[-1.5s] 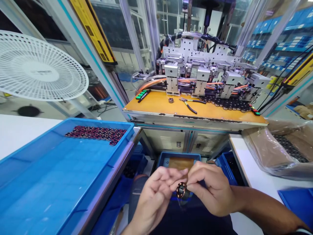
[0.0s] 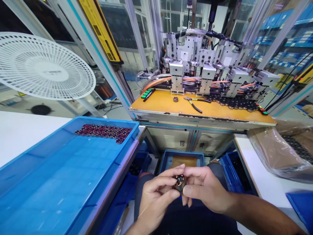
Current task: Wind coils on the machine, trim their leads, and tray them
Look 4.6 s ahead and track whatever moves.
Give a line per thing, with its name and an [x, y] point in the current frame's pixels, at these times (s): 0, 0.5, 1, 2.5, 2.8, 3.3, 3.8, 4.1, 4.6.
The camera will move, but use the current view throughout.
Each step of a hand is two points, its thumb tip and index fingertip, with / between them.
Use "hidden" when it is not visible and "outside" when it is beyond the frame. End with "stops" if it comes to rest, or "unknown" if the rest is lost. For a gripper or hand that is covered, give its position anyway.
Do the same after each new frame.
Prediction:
copper-wound stator coil: [179, 182] [188, 177] [188, 180] [157, 176] [159, 174] [170, 174] [168, 177] [169, 177] [169, 180]
green and black cutting pliers: [193, 103] [193, 103] [193, 103] [194, 104] [202, 129] [193, 195] [192, 194] [193, 195] [200, 190]
left hand: [176, 189]/[173, 182] [188, 191]/[184, 173] [187, 187]/[190, 178] [155, 185]/[160, 181] [157, 183]/[162, 178] [167, 183]/[172, 178] [166, 186]/[171, 181] [167, 187]/[172, 182] [165, 191]/[154, 188]
right hand: [181, 193]/[176, 185] [195, 182]/[189, 179] [196, 184]/[193, 187] [189, 108]/[195, 105] [208, 140]/[200, 127] [201, 219]/[185, 184] [199, 214]/[184, 185] [197, 209]/[181, 192] [208, 212]/[195, 183]

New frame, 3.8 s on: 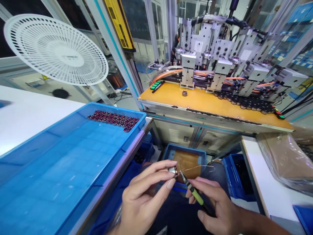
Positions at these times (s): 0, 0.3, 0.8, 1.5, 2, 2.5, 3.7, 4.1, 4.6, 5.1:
copper-wound stator coil: [173, 172] [173, 172] [173, 175] [172, 177] [172, 178] [172, 177] [115, 189] [105, 137] [119, 129] hidden
green and black cutting pliers: [194, 192] [196, 193] [205, 190] [194, 198] [195, 200] [198, 190] [205, 96] stops
left hand: [169, 180]/[176, 177] [170, 181]/[177, 178] [168, 185]/[158, 182] [164, 188]/[154, 184] [165, 190]/[154, 184] [165, 186]/[159, 178] [106, 187]/[119, 179] [109, 135]/[109, 134] [125, 127]/[122, 124] unknown
right hand: [200, 214]/[188, 182] [199, 208]/[184, 189] [210, 213]/[199, 181] outside/[183, 203] outside/[189, 225] [202, 215]/[192, 200] [202, 100]/[205, 98] [205, 94]/[209, 89] [202, 95]/[205, 94] [201, 98]/[204, 96]

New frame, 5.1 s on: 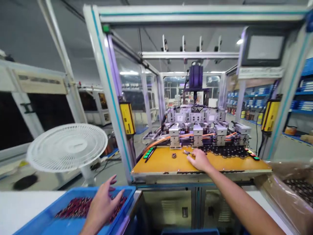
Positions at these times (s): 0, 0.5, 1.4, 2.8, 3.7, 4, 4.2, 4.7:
copper-wound stator coil: [174, 155] [174, 155] outside outside outside outside outside outside
right hand: [188, 157]/[191, 154] [189, 157]/[191, 153] outside outside outside outside outside outside

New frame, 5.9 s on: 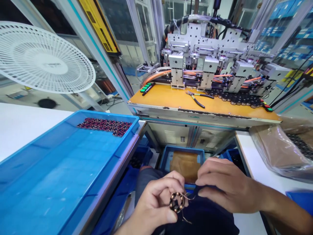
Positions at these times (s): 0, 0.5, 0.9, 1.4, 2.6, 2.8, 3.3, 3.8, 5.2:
copper-wound stator coil: [177, 202] [180, 204] [187, 191] [186, 185] [174, 189] [171, 197] [173, 181] [173, 185] [176, 175]
left hand: [175, 227]/[181, 197] [176, 225]/[186, 194] [188, 211]/[187, 181] [182, 193]/[184, 181] [162, 225]/[157, 200] [151, 209]/[165, 186] [167, 206]/[161, 189] [172, 193]/[176, 187] [177, 185]/[171, 181]
right hand: [199, 197]/[195, 196] [192, 208]/[190, 205] [197, 191]/[194, 195] [197, 185]/[194, 191] [188, 185]/[185, 191] [182, 195]/[181, 199] [186, 179]/[184, 184] [183, 187]/[181, 190] [180, 180]/[186, 186]

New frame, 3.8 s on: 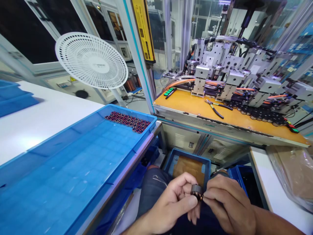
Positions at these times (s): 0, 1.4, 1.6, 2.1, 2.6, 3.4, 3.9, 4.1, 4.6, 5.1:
copper-wound stator coil: [197, 193] [199, 183] [198, 184] [211, 181] [203, 182] [201, 187] [199, 192] [194, 184] [180, 173] [189, 176]
green and black cutting pliers: [214, 107] [214, 107] [214, 107] [214, 107] [214, 107] [214, 107] [214, 107] [213, 106] [217, 125] [209, 209]
left hand: [196, 201]/[197, 195] [198, 194]/[193, 187] [199, 193]/[192, 188] [191, 168]/[190, 164] [203, 191]/[209, 178] [198, 194]/[207, 190] [194, 200]/[205, 201] [190, 192]/[198, 191] [177, 181]/[183, 179] [186, 184]/[194, 183]
right hand: [210, 197]/[207, 200] [206, 189]/[208, 197] [205, 193]/[204, 193] [212, 185]/[211, 178] [211, 192]/[208, 185] [237, 196]/[225, 186] [209, 170]/[212, 177] [214, 115]/[216, 109] [221, 135]/[217, 122] outside/[203, 197]

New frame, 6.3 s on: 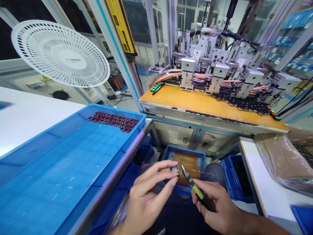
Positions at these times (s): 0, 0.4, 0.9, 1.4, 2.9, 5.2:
copper-wound stator coil: [175, 172] [175, 175] [174, 176] [174, 177] [102, 138] hidden
green and black cutting pliers: [196, 189] [203, 193] [195, 193] [193, 193] [182, 97] hidden
left hand: [171, 179]/[178, 178] [168, 185]/[159, 181] [166, 187]/[156, 182] [166, 187]/[158, 179] [105, 134]/[107, 134] [285, 155]/[282, 151]
right hand: [195, 209]/[188, 198] [213, 227]/[197, 186] [207, 225]/[194, 186] [201, 227]/[190, 186] [184, 100]/[184, 96] outside

